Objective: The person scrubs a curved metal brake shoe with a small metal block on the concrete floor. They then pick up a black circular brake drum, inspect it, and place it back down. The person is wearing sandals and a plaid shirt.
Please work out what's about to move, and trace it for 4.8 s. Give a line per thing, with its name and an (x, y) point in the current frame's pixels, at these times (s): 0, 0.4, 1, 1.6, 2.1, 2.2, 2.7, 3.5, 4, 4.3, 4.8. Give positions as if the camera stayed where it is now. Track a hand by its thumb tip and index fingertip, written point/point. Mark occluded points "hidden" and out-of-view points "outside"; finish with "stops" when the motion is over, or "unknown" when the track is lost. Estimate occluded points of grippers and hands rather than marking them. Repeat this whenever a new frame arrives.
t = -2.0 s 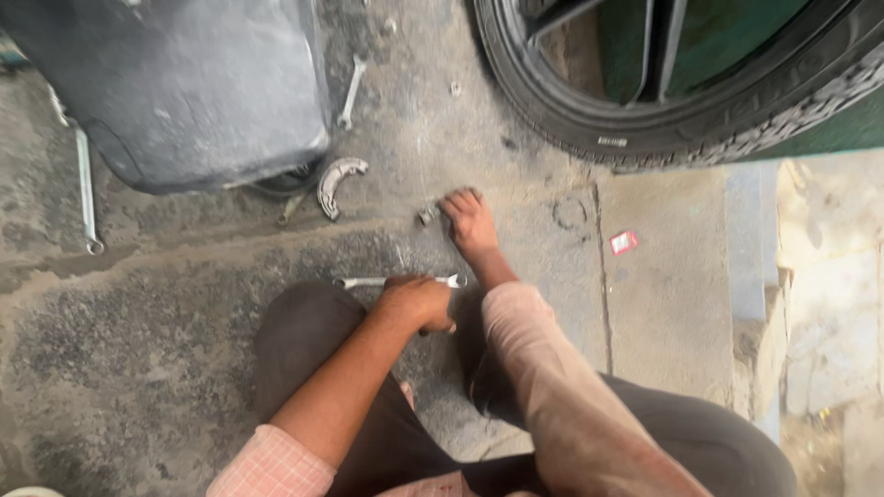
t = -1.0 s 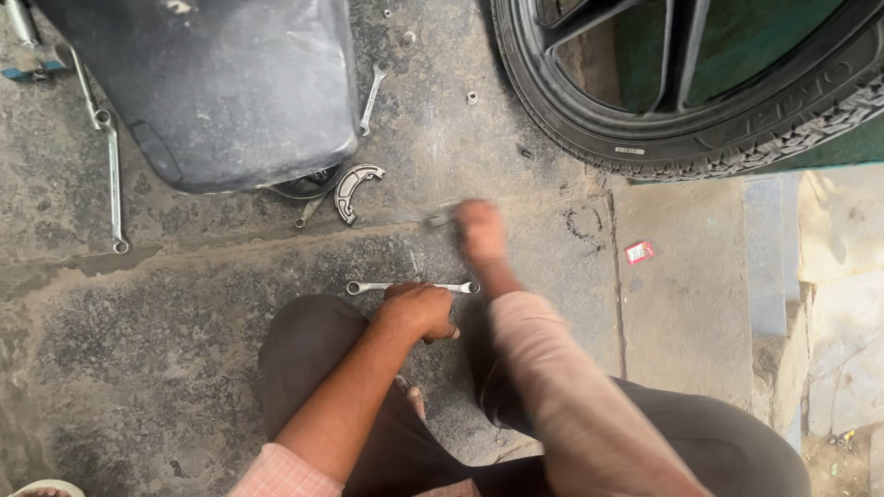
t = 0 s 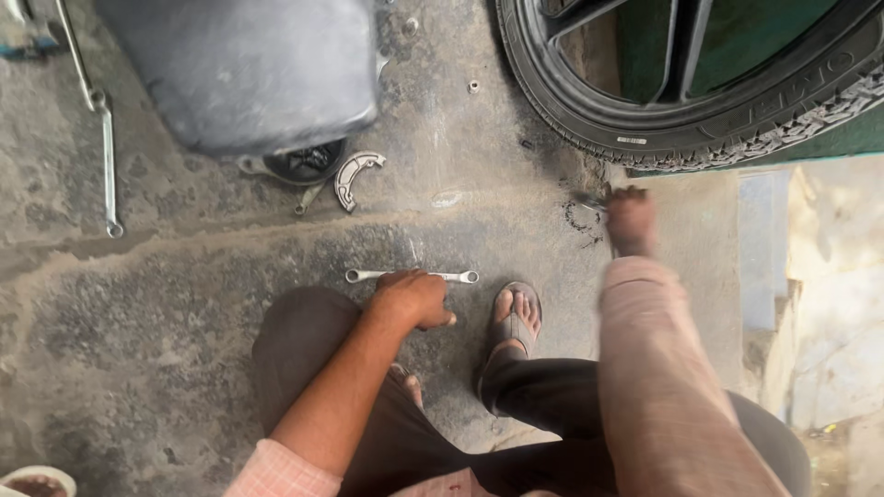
curved metal brake shoe: (599, 202) (555, 185) (520, 151) (393, 213) (501, 176) (486, 169) (454, 110) (476, 173) (475, 116) (470, 151) (471, 151)
left hand: (447, 320)/(426, 304) (447, 317)/(424, 312) (443, 318)/(424, 303) (429, 318)/(412, 300) (410, 317)/(392, 296) (409, 318)/(393, 295) (406, 313)/(387, 290) (383, 314)/(366, 282) (379, 308)/(363, 283) (389, 308)/(375, 275) (391, 307)/(377, 274)
right hand: (605, 194)/(601, 192) (564, 203)/(547, 191) (510, 169)/(514, 160) (418, 225)/(402, 212) (500, 192)/(508, 172) (486, 186)/(496, 158) (461, 137)/(459, 107) (485, 194)/(480, 165) (480, 150)/(484, 118) (466, 169)/(477, 147) (467, 177)/(479, 161)

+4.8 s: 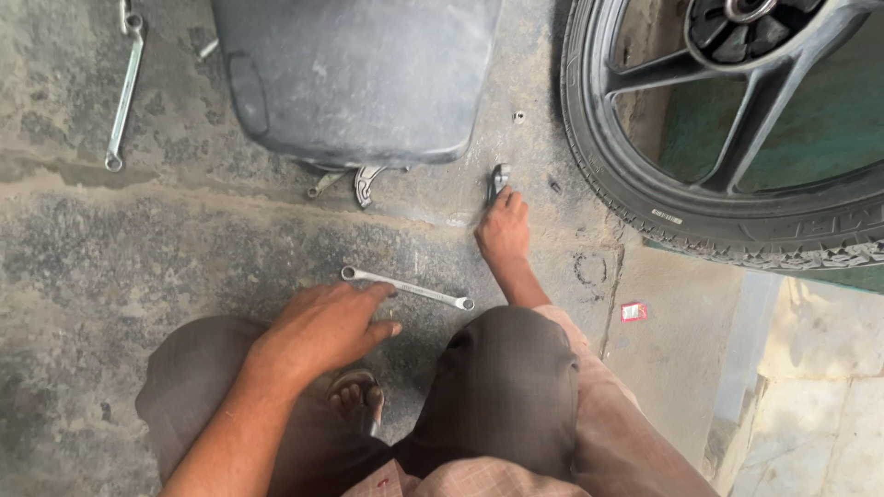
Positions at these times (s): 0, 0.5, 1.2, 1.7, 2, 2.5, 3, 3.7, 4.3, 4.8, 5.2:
curved metal brake shoe: (499, 184) (468, 161) (461, 110) (459, 121) (464, 131) (461, 107) (467, 121) (461, 127) (475, 148) (473, 99) (473, 162)
left hand: (395, 330)/(385, 290) (395, 330)/(382, 292) (393, 331)/(387, 292) (384, 333)/(375, 293) (380, 331)/(372, 296) (384, 339)/(378, 300) (392, 335)/(389, 295) (384, 343)/(378, 302) (372, 343)/(365, 299) (375, 345)/(370, 300) (384, 348)/(376, 297)
right hand: (488, 208)/(504, 195) (461, 194)/(472, 180) (457, 151)/(461, 141) (459, 161)/(464, 157) (460, 165)/(463, 155) (466, 143)/(468, 128) (458, 151)/(460, 147) (449, 161)/(453, 159) (472, 178)/(477, 177) (476, 124)/(477, 112) (473, 181)/(474, 179)

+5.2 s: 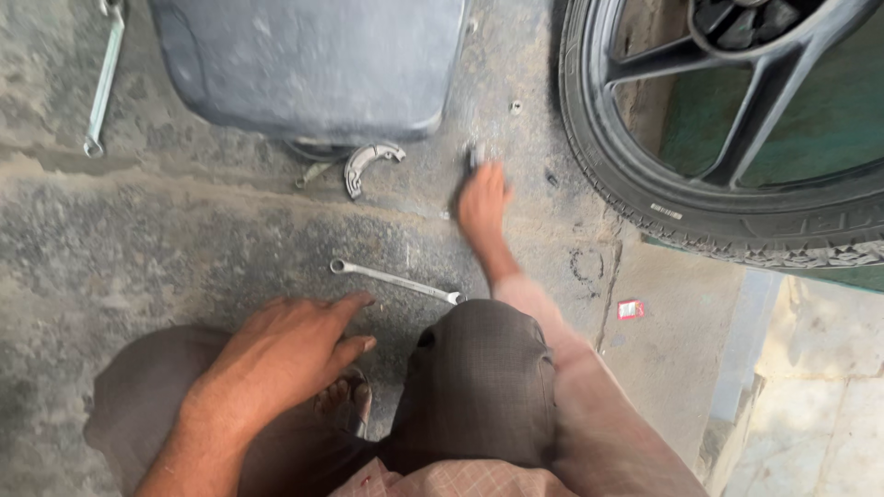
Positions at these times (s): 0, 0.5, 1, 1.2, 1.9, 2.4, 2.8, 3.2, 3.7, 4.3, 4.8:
curved metal brake shoe: (474, 159) (467, 178) (480, 134) (466, 163) (489, 194) (482, 162) (481, 124) (480, 97) (542, 200) (531, 203) (536, 195)
left hand: (370, 345)/(366, 293) (364, 341)/(358, 286) (359, 342)/(352, 293) (367, 344)/(363, 291) (367, 353)/(363, 302) (373, 341)/(369, 290) (368, 342)/(365, 293) (373, 351)/(372, 299) (372, 361)/(372, 308) stops
right hand: (473, 178)/(474, 176) (471, 192)/(482, 170) (482, 158)/(482, 146) (467, 180)/(468, 176) (493, 217)/(504, 200) (488, 185)/(490, 149) (486, 147)/(492, 110) (485, 119)/(490, 93) (564, 213)/(546, 187) (532, 216)/(545, 172) (534, 206)/(557, 184)

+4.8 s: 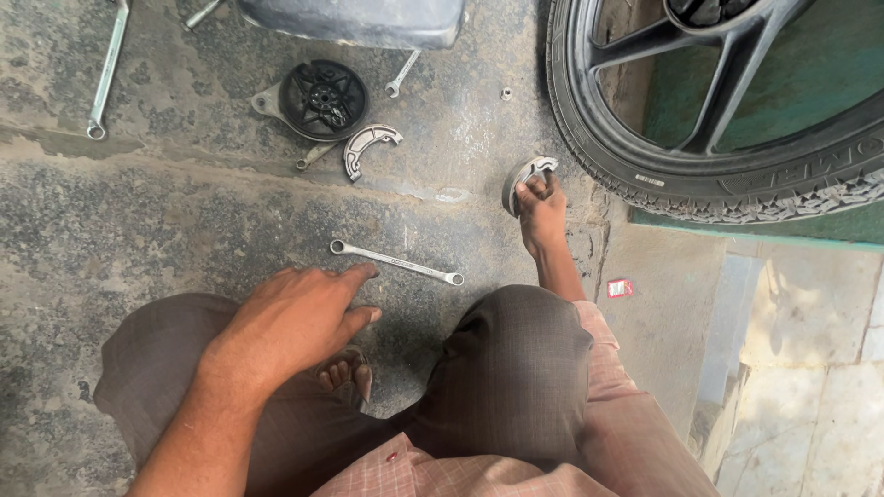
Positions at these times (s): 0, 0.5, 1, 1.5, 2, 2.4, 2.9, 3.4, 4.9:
curved metal brake shoe: (522, 177) (531, 166) (513, 140) (418, 153) (466, 127) (469, 162) (495, 85) (555, 153) (503, 98)
left hand: (375, 318)/(367, 273) (373, 316)/(369, 267) (375, 313)/(369, 265) (379, 306)/(372, 256) (380, 305)/(377, 256) (370, 302)/(358, 260) (370, 304)/(365, 256) (375, 309)/(371, 254) (378, 299)/(371, 252)
right hand: (521, 187)/(541, 166) (531, 170)/(533, 169) (490, 163)/(503, 162) (442, 154)/(449, 152) (453, 138)/(469, 131) (459, 178)/(473, 178) (483, 107)/(500, 108) (559, 167)/(542, 157) (488, 113)/(512, 102)

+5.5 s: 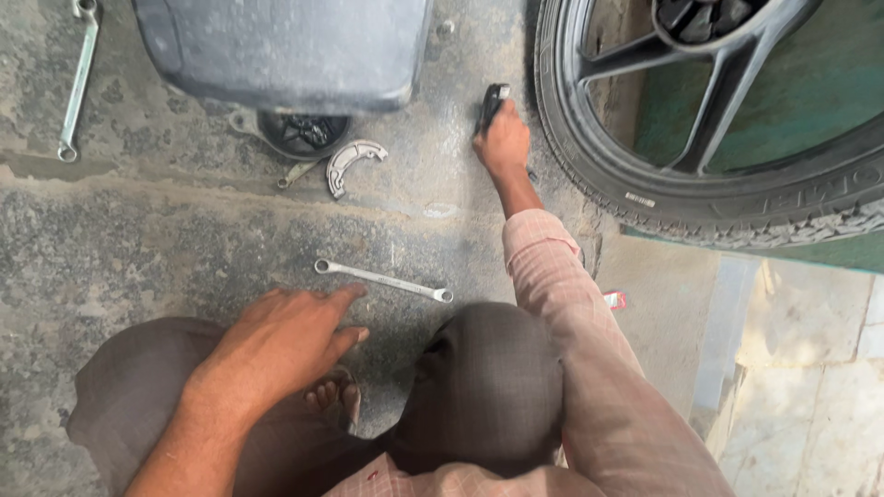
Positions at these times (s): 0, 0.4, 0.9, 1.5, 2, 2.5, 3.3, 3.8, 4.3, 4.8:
curved metal brake shoe: (492, 106) (491, 133) (498, 229) (529, 178) (534, 211) (536, 200) (539, 210) stops
curved metal brake shoe: (348, 159) (348, 159) (348, 159) (348, 159) (348, 159) (348, 159) (407, 153) (426, 168) (439, 165) (469, 157)
left hand: (362, 337)/(359, 288) (368, 341)/(367, 286) (361, 343)/(362, 288) (365, 353)/(362, 301) (362, 353)/(360, 296) (362, 358)/(359, 302) (345, 362)/(341, 305) (353, 364)/(351, 307) (356, 364)/(354, 308) (363, 369)/(362, 311)
right hand: (483, 124)/(504, 112) (485, 142)/(505, 132) (507, 223)/(501, 214) (534, 189)/(518, 168) (540, 225)/(535, 213) (560, 205)/(550, 196) (422, 178)/(409, 169) (473, 165)/(438, 172) (480, 176)/(449, 152) (484, 163)/(474, 139)

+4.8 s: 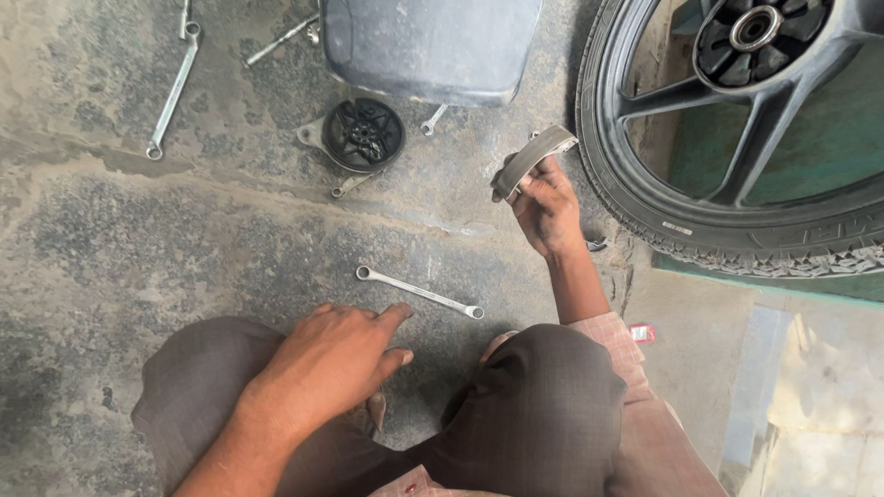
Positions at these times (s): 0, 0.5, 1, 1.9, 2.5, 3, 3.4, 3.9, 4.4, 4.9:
curved metal brake shoe: (533, 159) (522, 168) (523, 180) (496, 191) (493, 202) (446, 216) (488, 221) (488, 220) (497, 229) (497, 240)
left hand: (405, 359)/(404, 307) (404, 355)/(405, 306) (402, 352)/(401, 304) (397, 331)/(395, 288) (397, 335)/(396, 289) (406, 344)/(404, 297) (412, 341)/(410, 292) (396, 339)/(392, 292) (398, 341)/(397, 296) (399, 339)/(402, 293)
right hand: (526, 179)/(517, 158) (506, 196)/(486, 177) (515, 190)/(527, 183) (489, 231)/(513, 192) (485, 218)/(502, 192) (462, 231)/(454, 212) (502, 238)/(500, 225) (502, 231)/(498, 222) (517, 244)/(506, 229) (509, 259)/(499, 238)

